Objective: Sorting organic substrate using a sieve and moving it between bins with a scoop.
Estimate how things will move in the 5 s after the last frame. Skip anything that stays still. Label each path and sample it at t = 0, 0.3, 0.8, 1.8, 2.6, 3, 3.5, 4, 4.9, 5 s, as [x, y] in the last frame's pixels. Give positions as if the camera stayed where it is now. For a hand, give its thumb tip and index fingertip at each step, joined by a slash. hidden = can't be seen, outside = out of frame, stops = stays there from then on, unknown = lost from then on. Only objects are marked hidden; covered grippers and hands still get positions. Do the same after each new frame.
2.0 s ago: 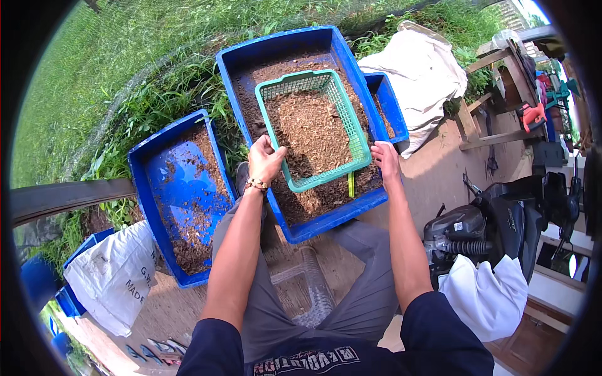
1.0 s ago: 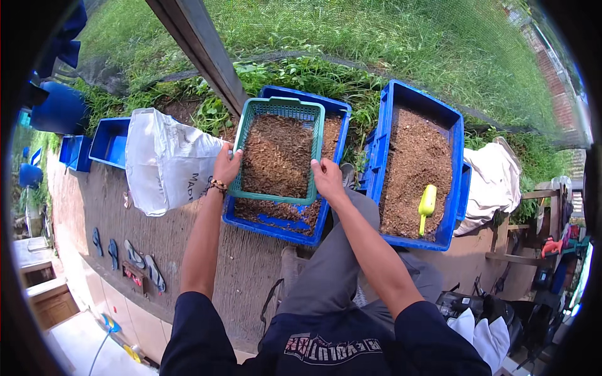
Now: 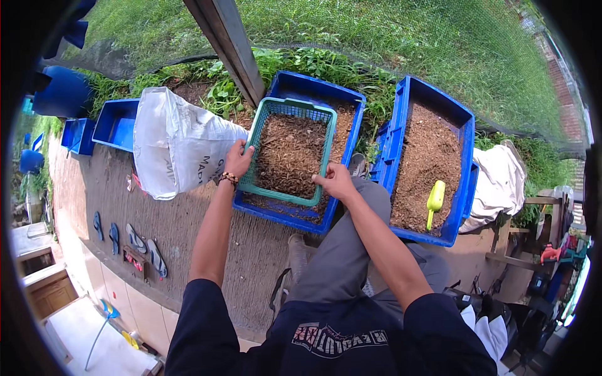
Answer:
green plastic sieve basket: [290, 152] [292, 149] [292, 149] [288, 152] [282, 158] [305, 136] [307, 146] [295, 151] [298, 143] [303, 143]
left hand: [253, 145]/[248, 146] [255, 146]/[250, 147] [259, 144]/[252, 142] [254, 148]/[248, 145] [249, 140]/[244, 137] [274, 112]/[269, 111] [231, 122]/[256, 123] [228, 144]/[249, 143] [219, 155]/[239, 147] [223, 156]/[243, 150]
right hand: [319, 171]/[328, 176] [322, 166]/[328, 173] [318, 172]/[327, 178] [316, 177]/[323, 183] [330, 142]/[348, 135] [333, 146]/[335, 147] [336, 155]/[334, 160] [329, 158]/[331, 159] [329, 157]/[332, 159] [337, 158]/[339, 160]

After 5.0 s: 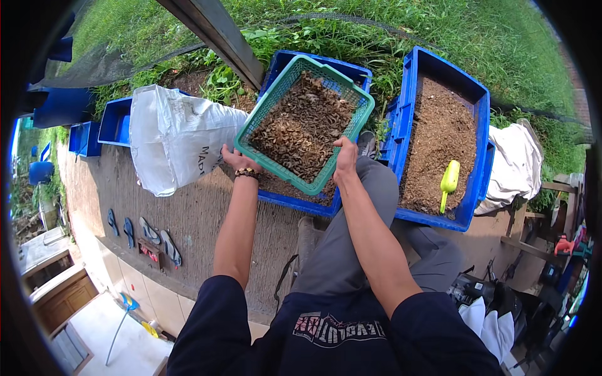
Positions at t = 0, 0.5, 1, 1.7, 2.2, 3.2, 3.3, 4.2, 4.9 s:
green plastic sieve basket: [304, 125] [297, 126] [309, 121] [313, 120] [307, 125] [288, 132] [301, 123] [296, 132] [283, 145]
left hand: [222, 146]/[243, 137] [223, 145]/[240, 133] [237, 139]/[250, 125] [240, 145]/[257, 133] [241, 151]/[261, 141] [233, 156]/[251, 141] [237, 159]/[258, 150] [229, 158]/[242, 148] [257, 163]/[269, 151]
right hand: [339, 140]/[342, 142] [337, 139]/[342, 143] [343, 139]/[345, 140] [341, 142]/[346, 143] [338, 143]/[341, 141] [326, 139]/[329, 139] [333, 137]/[334, 139] [328, 141]/[332, 146] [323, 146]/[328, 149]

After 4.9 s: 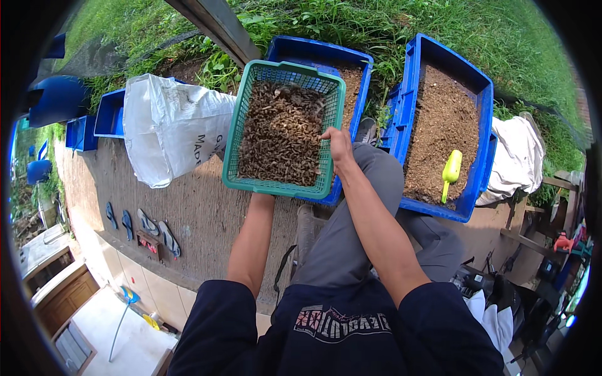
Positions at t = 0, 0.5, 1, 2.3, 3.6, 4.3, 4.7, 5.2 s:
green plastic sieve basket: [285, 130] [285, 129] [273, 122] [298, 116] [281, 124] [286, 131] [283, 133] [278, 133]
left hand: [257, 148]/[270, 135] [253, 147]/[265, 136] [246, 155]/[249, 154] [236, 132]/[249, 126] [257, 147]/[258, 144] [255, 155]/[257, 136] [251, 158]/[250, 133] [249, 158]/[252, 131]
right hand: [327, 131]/[332, 135] [329, 130]/[332, 136] [326, 127]/[329, 129] [336, 127]/[340, 131] [317, 122]/[320, 103] [324, 139]/[319, 120] [324, 145]/[316, 124] [323, 149]/[318, 123]

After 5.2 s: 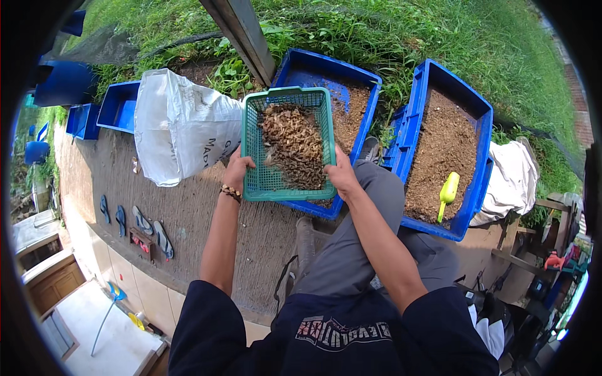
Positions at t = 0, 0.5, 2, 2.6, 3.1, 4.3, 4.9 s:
green plastic sieve basket: [289, 145] [307, 145] [286, 120] [297, 117] [303, 119] [303, 118] [415, 53]
left hand: [258, 167]/[262, 141] [263, 170]/[264, 148] [253, 154]/[255, 136] [260, 149]/[261, 130] [266, 149]/[268, 130] [268, 148]/[269, 135] [230, 114]/[237, 98]
right hand: [331, 163]/[327, 138] [336, 160]/[331, 134] [341, 125]/[343, 116] [349, 126]/[351, 119] [356, 129]/[355, 125] [354, 127]/[354, 125] [469, 80]/[459, 79]

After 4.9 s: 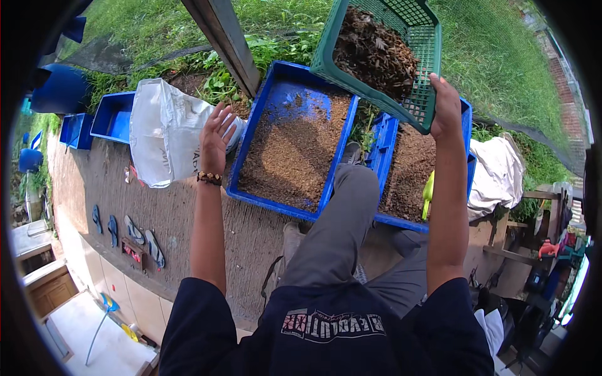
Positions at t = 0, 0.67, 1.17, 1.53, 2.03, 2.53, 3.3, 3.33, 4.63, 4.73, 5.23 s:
green plastic sieve basket: [378, 56] [484, 176] [486, 189] [461, 179] [453, 179] [452, 174] [469, 185] stops
left hand: [214, 120]/[221, 106] [254, 186]/[255, 182] unknown
right hand: [431, 76]/[422, 76] [498, 197]/[496, 196] [498, 204]/[497, 202] [478, 190]/[477, 187] [469, 188]/[467, 186] [467, 186]/[470, 184] [424, 186]/[439, 165] [403, 194]/[420, 165] [393, 229]/[404, 208] [403, 226]/[408, 209] [384, 220]/[382, 213]

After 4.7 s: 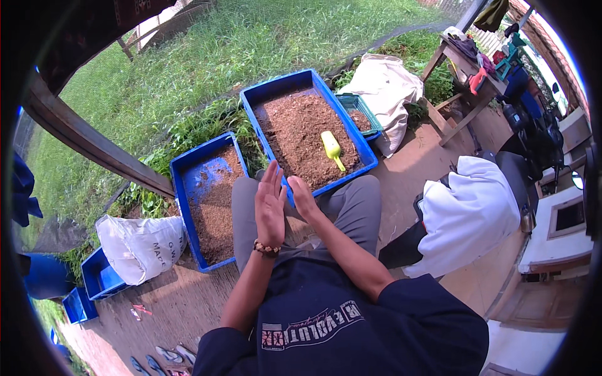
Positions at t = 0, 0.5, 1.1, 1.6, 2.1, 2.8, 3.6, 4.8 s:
yellow-green plastic scoop: [332, 148] [332, 148] [332, 148] [332, 148] [332, 148] [332, 148] [329, 146] [312, 120]
left hand: [259, 184]/[274, 170] [225, 191]/[249, 171] [250, 185]/[271, 170] [258, 192]/[272, 187] [245, 220]/[230, 201] [249, 222]/[233, 202] [261, 220]/[244, 198] [277, 155]/[273, 149]
right hand: [284, 185]/[284, 173] [281, 196]/[284, 194] [286, 184]/[280, 179] [261, 207]/[251, 189] [335, 182]/[338, 178] [328, 193]/[331, 189] [336, 172]/[341, 167] [317, 134]/[320, 131]

